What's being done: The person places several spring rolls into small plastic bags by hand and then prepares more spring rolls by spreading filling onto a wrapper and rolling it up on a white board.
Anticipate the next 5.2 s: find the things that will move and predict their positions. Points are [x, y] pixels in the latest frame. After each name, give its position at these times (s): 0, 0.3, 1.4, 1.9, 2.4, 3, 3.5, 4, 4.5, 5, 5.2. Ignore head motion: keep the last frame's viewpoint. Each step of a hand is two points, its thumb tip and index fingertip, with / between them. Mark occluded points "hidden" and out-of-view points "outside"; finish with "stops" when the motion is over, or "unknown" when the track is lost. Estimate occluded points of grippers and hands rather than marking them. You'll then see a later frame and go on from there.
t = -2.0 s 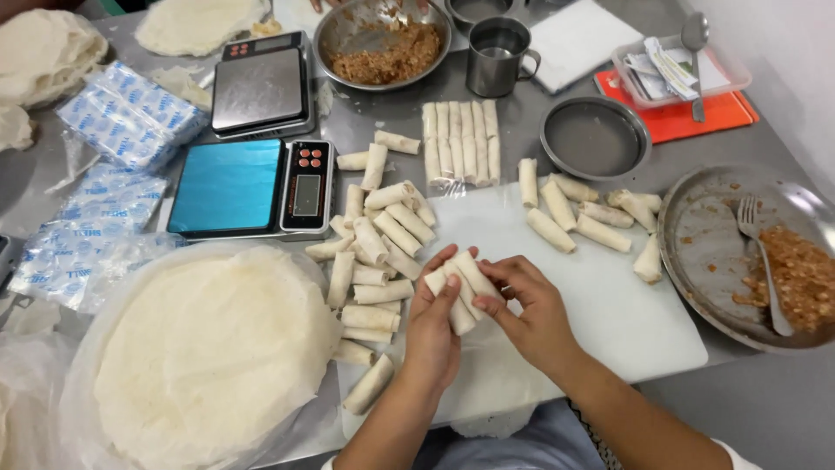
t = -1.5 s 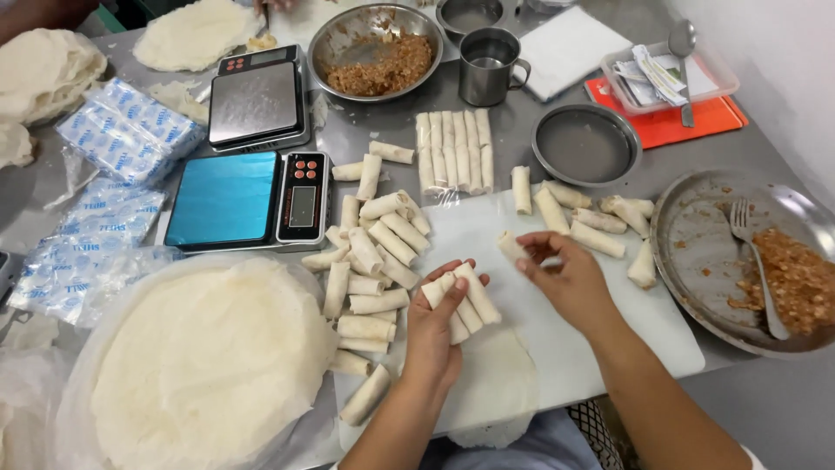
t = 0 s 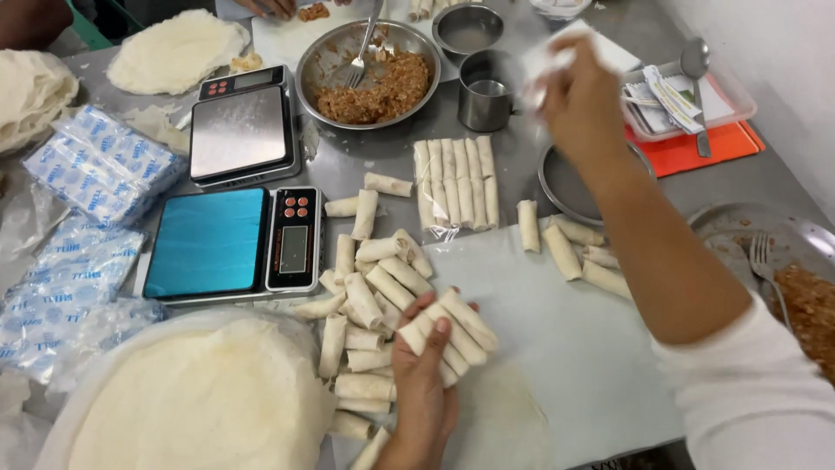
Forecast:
bunch of white spring rolls: [447, 337] [352, 368] [402, 359] [516, 397] [706, 435] outside [632, 456] [620, 393] [605, 412] outside outside
small clear plastic bag: [543, 76] [498, 368] [478, 426] [499, 393] [516, 368] [531, 352] [564, 384] [644, 425] [653, 467] [417, 442] outside
white spring roll: [468, 320] [366, 348] [420, 366] hidden hidden hidden hidden hidden hidden hidden hidden
left hand: [444, 320]/[431, 296] [337, 366]/[307, 332] [392, 355]/[367, 325] [486, 466]/[464, 360] [547, 456]/[580, 428] [571, 465]/[602, 412] outside/[649, 435] outside [529, 426]/[529, 366] outside/[330, 451] outside
right hand: [562, 75]/[551, 55] [554, 333]/[516, 336] [446, 348]/[443, 307] [516, 441]/[534, 331] outside/[721, 385] outside outside/[632, 415] [619, 455]/[666, 362] outside/[668, 363] [514, 325]/[497, 305] [398, 277]/[406, 266]

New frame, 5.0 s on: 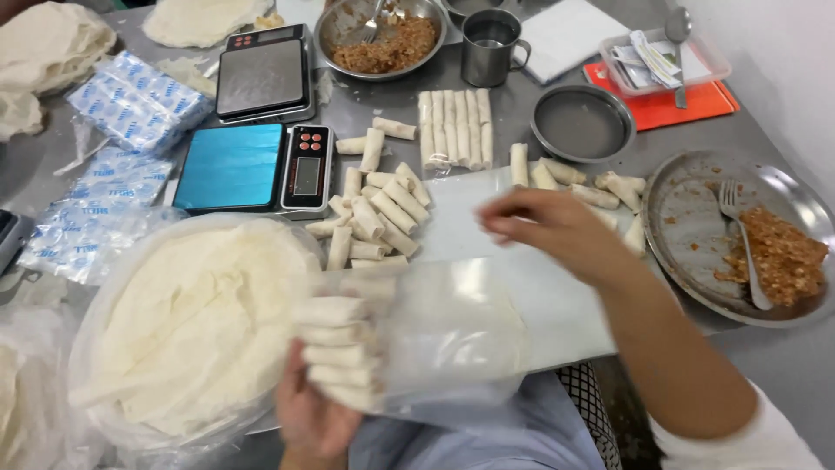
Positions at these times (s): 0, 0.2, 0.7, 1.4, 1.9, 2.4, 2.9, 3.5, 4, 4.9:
bunch of white spring rolls: [339, 350] [190, 392] [256, 347] [441, 345] [465, 355] [474, 370] [484, 364] [502, 364] [510, 365] [503, 255]
small clear plastic bag: [404, 339] [218, 350] [313, 313] [480, 335] [511, 346] [521, 358] [525, 353] [540, 357] [560, 355] [536, 274]
white spring roll: [406, 200] [398, 196] [457, 224] [508, 304] [515, 315] [509, 325] [494, 311] [497, 309] [512, 314] [528, 232]
left hand: [299, 348]/[329, 329] [128, 407]/[151, 337] [192, 356]/[214, 295] [395, 317]/[428, 288] [419, 315]/[451, 291] [425, 314]/[476, 302] [434, 303]/[487, 292] [461, 297]/[515, 291] [464, 295]/[525, 307] [354, 244]/[377, 223]
right hand: [491, 226]/[478, 215] [395, 208]/[403, 200] [460, 212]/[440, 211] [529, 326]/[505, 286] [541, 318]/[516, 313] [541, 351]/[530, 321] [546, 340]/[545, 348] [545, 363]/[525, 305] [589, 352]/[570, 314] [643, 228]/[649, 229]

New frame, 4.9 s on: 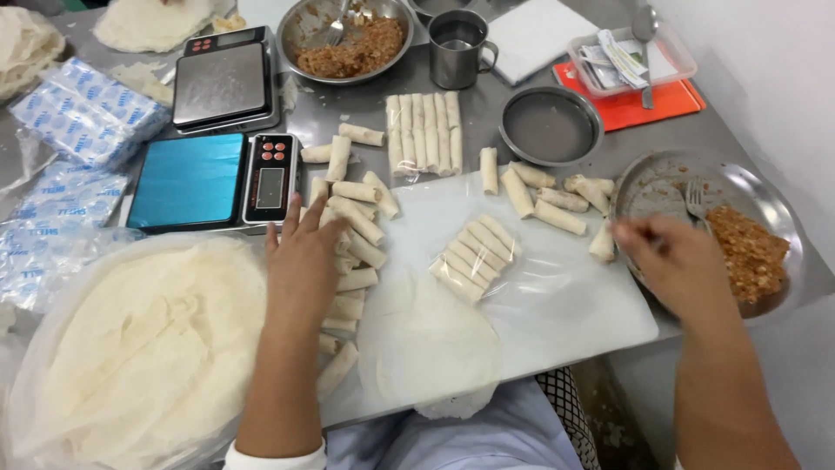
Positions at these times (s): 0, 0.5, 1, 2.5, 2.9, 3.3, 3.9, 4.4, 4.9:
bunch of white spring rolls: hidden [326, 196] [127, 354] [323, 391] [321, 374] [322, 362] [328, 383] [348, 347] [331, 379]
left hand: [324, 252]/[347, 229] [333, 196]/[325, 184] [93, 353]/[110, 314] [321, 380]/[323, 351] [316, 361]/[316, 335] [321, 352]/[316, 324] [328, 369]/[330, 343] [356, 346]/[343, 317] [321, 368]/[335, 338]
right hand: [613, 228]/[620, 228] [574, 185]/[584, 168] [357, 267]/[340, 235] [371, 300]/[360, 277] [357, 290]/[361, 291] [355, 313]/[357, 292] [337, 300]/[336, 286] [366, 359]/[370, 315] [335, 305]/[348, 295]

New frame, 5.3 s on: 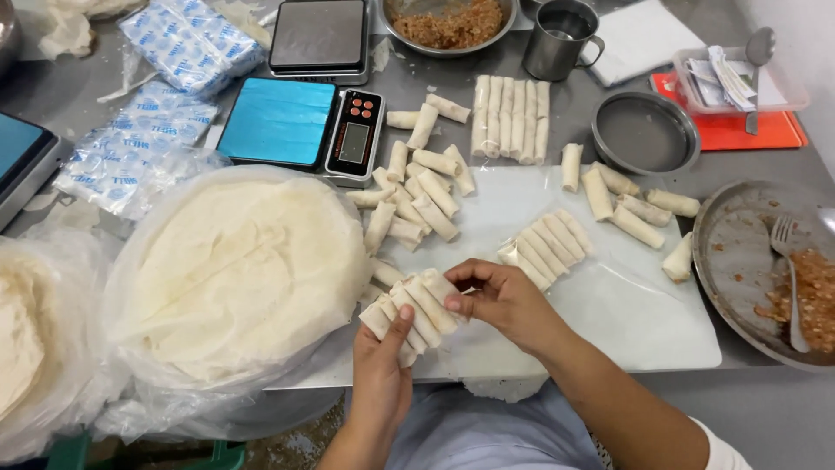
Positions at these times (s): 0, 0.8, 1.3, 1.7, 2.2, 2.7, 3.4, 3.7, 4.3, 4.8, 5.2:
bunch of white spring rolls: [543, 252] [543, 252] [543, 252] [543, 252] [543, 252] [543, 252] [543, 252] [552, 266] [553, 263] [513, 80] [513, 83]
small clear plastic bag: [574, 275] [574, 275] [574, 275] [574, 275] [574, 275] [583, 283] [590, 302] [580, 293] [577, 287] [522, 111] [516, 110]
white spring roll: [574, 232] [574, 232] [574, 232] [574, 232] [574, 232] [574, 232] [574, 232] [581, 252] [582, 248] hidden hidden
bunch of white spring rolls: [412, 315] [404, 342] [447, 312] [542, 320] [738, 361] [650, 383] [598, 338] [587, 315] [591, 311] [530, 126] [520, 124]
thin round spring roll wrapper: [485, 339] [485, 339] [485, 339] [485, 339] [485, 339] [485, 339] [485, 339] [485, 339] [485, 339] [497, 328] [510, 286]
left hand: [409, 306]/[412, 281] [392, 336]/[391, 298] [443, 312]/[435, 272] [530, 317]/[529, 275] [615, 357]/[635, 341] [616, 351]/[620, 357] [631, 392]/[616, 404] [637, 388]/[629, 391] [591, 387]/[590, 371] [488, 386]/[505, 375] [483, 267]/[496, 264]
right hand: [447, 302]/[442, 281] [397, 222]/[354, 208] [494, 308]/[493, 277] [529, 377]/[600, 296] [762, 409]/[771, 323] [689, 412]/[647, 332] [628, 372]/[625, 316] [608, 340]/[619, 287] [648, 327]/[635, 320] [577, 94]/[567, 96] [515, 284]/[519, 286]

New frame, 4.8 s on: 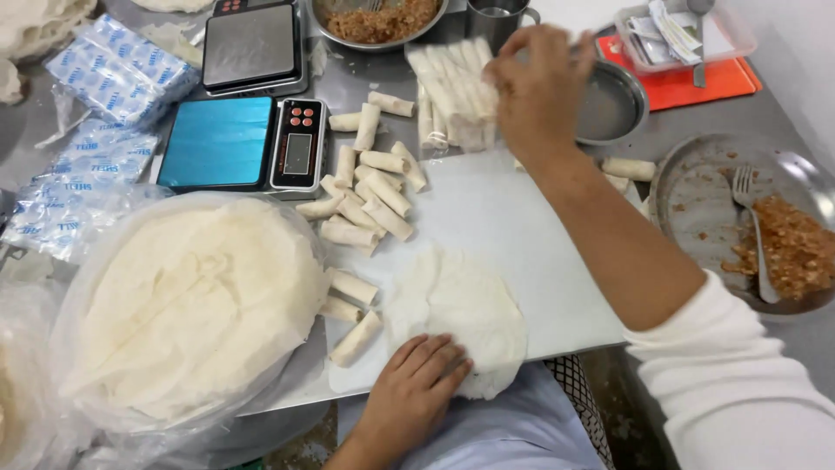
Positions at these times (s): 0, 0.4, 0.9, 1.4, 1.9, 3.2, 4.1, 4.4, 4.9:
thin round spring roll wrapper: [455, 320] [458, 277] [508, 223] [511, 260] [496, 271] [496, 271] [496, 271] [496, 271] [498, 251]
metal fork: [755, 228] [755, 228] [755, 228] [755, 228] [749, 214] [637, 289] [757, 247] stops
portion of brown filling: hidden hidden hidden hidden hidden [600, 272] [509, 298] [509, 298] [505, 275]
left hand: [453, 379]/[469, 365] [431, 261]/[446, 256] [444, 233]/[451, 178] [468, 211]/[476, 179] [501, 319]/[505, 312] [493, 355]/[496, 342] [487, 278]/[485, 276] [483, 331]/[491, 294] [472, 279]/[476, 238]
right hand: [503, 70]/[493, 73] [462, 274]/[468, 275] [544, 253]/[503, 257] [511, 313]/[519, 296] [760, 232]/[782, 263] [658, 313]/[647, 292] [540, 322]/[535, 304] [555, 302]/[546, 298] [551, 260]/[556, 250]

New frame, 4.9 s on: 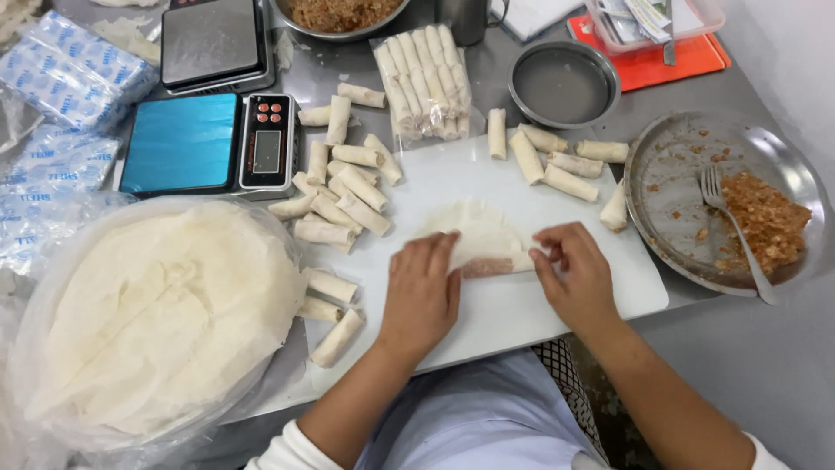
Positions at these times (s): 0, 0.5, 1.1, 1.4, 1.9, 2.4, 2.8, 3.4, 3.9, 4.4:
thin round spring roll wrapper: [478, 244] [474, 242] [459, 242] [469, 238] [472, 238] [469, 237] [474, 249] [479, 253] [476, 237] [475, 231]
left hand: [454, 272]/[456, 232] [456, 269]/[473, 253] [448, 282]/[457, 264] [474, 293]/[483, 263] [483, 299]/[489, 258] [483, 300]/[490, 259] [481, 298]/[488, 259] [482, 300]/[489, 260] [467, 288]/[471, 239] [469, 262]/[469, 238]
right hand: [532, 249]/[537, 239] [520, 258]/[525, 247] [503, 271]/[494, 267] [504, 280]/[488, 260] [537, 125]/[545, 112] [474, 236]/[451, 179] [440, 232]/[446, 223] [435, 235]/[436, 224] [494, 279]/[489, 265] [491, 260]/[487, 240]

